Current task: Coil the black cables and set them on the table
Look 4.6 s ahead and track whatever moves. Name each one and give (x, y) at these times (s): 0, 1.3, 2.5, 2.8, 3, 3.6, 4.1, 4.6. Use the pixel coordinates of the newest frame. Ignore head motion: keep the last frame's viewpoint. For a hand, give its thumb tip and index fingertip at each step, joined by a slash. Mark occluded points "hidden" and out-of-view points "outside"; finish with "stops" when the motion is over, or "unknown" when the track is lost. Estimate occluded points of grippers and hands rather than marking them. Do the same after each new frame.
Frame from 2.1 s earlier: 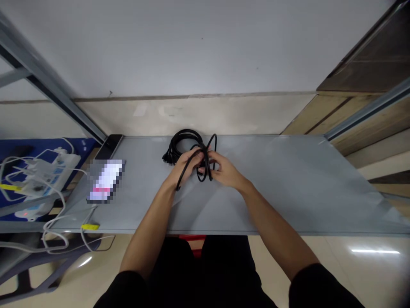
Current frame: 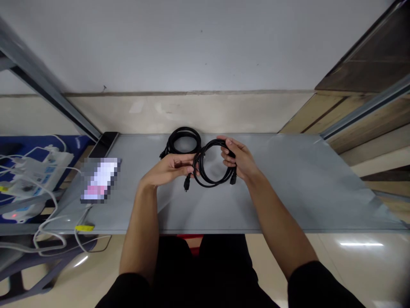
black cable: (213, 163) (197, 168) (207, 170) (209, 160) (222, 150) (221, 146) stops
black cable: (183, 139) (183, 139) (183, 139) (183, 139) (183, 139) (184, 143) (188, 135) (214, 140)
left hand: (197, 171)/(203, 162) (193, 145)/(198, 145) (198, 142)/(193, 159) (192, 140)/(197, 154) (192, 146)/(195, 146) (187, 157)/(184, 152) (186, 150)/(186, 148) (206, 152)/(206, 153)
right hand: (224, 139)/(216, 139) (208, 148)/(209, 154) (211, 146)/(206, 150) (216, 140)/(219, 148) (228, 132)/(236, 142) (231, 135)/(229, 134) (214, 145)/(212, 141) (220, 147)/(220, 156)

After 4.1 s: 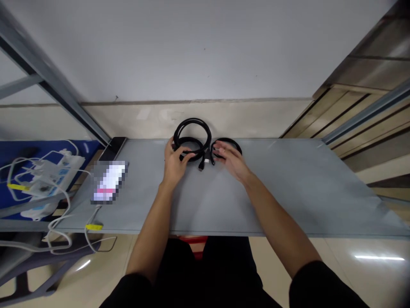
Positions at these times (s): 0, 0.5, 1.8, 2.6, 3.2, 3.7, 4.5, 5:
black cable: (193, 139) (217, 144) (214, 147) (208, 143) (194, 168) (200, 170) (202, 153) (209, 157)
left hand: (191, 153)/(190, 152) (209, 155)/(210, 156) (203, 151)/(199, 144) (150, 136)/(162, 135) (188, 142)/(196, 157) (213, 169)/(209, 157) (195, 153)/(189, 148) (200, 157)/(199, 156)
right hand: (217, 149)/(215, 145) (222, 150)/(223, 160) (221, 143)/(220, 155) (267, 130)/(254, 136) (203, 169)/(203, 166) unknown

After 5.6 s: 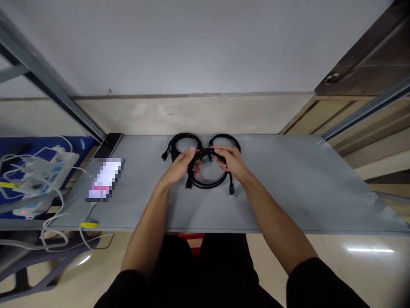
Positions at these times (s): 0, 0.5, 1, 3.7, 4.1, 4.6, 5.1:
black cable: (209, 169) (196, 165) (216, 159) (225, 142) stops
left hand: (198, 147)/(202, 159) (187, 144)/(189, 145) (199, 159)/(203, 162) (187, 156)/(181, 154) (172, 153)/(168, 141) (168, 141)/(162, 132) (177, 141)/(170, 133)
right hand: (211, 147)/(208, 148) (208, 149)/(213, 152) (224, 138)/(230, 148) (228, 142)/(235, 137) (232, 129)/(240, 120) (206, 151)/(205, 140) (202, 153)/(205, 153)

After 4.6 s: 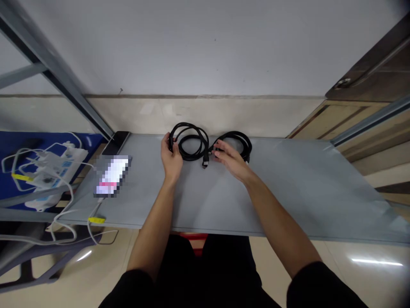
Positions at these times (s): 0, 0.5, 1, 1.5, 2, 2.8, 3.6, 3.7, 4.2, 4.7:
black cable: (190, 141) (197, 142) (208, 141) (206, 147) (221, 140) (204, 149) (201, 167) (203, 162) (206, 152) (213, 164)
left hand: (176, 140)/(169, 131) (185, 140)/(178, 133) (204, 148)/(191, 138) (203, 146)/(198, 141) (203, 146)/(200, 141) (177, 135)/(189, 145) (215, 162)/(215, 153) (205, 154)/(204, 149) (197, 146)/(193, 142) (203, 153)/(205, 149)
right hand: (213, 152)/(212, 140) (209, 154)/(211, 154) (212, 149)/(214, 149) (210, 154)/(211, 153) (236, 136)/(233, 143) (231, 141)/(228, 140) (207, 163)/(210, 164) (219, 148)/(225, 158) (225, 148)/(225, 148) (219, 146)/(213, 143)

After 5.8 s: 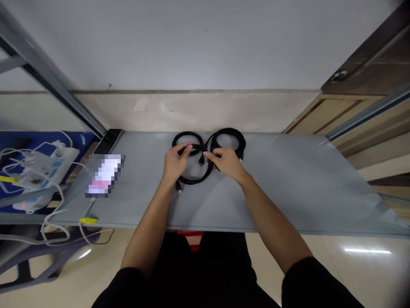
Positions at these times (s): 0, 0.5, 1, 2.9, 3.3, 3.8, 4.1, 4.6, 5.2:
black cable: (195, 165) (197, 165) (209, 162) (230, 142) stops
black cable: (188, 143) (188, 143) (188, 143) (188, 143) (188, 143) (179, 145) (180, 146) (193, 146) (200, 149)
left hand: (193, 144)/(196, 144) (191, 146)/(192, 148) (195, 156)/(199, 153) unknown
right hand: (202, 151)/(214, 163) (206, 154)/(206, 149) (213, 145)/(207, 141) (233, 139)/(238, 133) (234, 130)/(241, 128) (219, 136)/(213, 136) (196, 160)/(193, 149) (197, 157)/(200, 158) (201, 149)/(200, 152)

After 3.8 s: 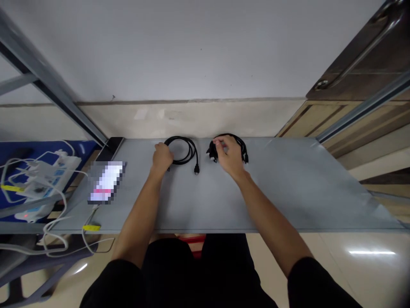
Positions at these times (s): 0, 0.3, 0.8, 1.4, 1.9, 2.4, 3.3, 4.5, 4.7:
black cable: (180, 151) (182, 151) (194, 152) (199, 154) (198, 155) (201, 153) (209, 149) (199, 154) (195, 152)
left hand: (169, 153)/(168, 148) (168, 148)/(169, 148) (187, 151)/(183, 154) (192, 151)/(185, 151) (189, 146)/(179, 143) (193, 144)/(188, 147) (205, 155)/(196, 148) (184, 144)/(184, 142) (173, 143)/(178, 141)
right hand: (217, 141)/(211, 142) (197, 165)/(193, 154) (197, 162)/(200, 163) (200, 154)/(200, 157) (205, 150)/(201, 154) (205, 148)/(205, 154) (222, 141)/(217, 149) (230, 143)/(217, 147) (239, 137)/(233, 140)

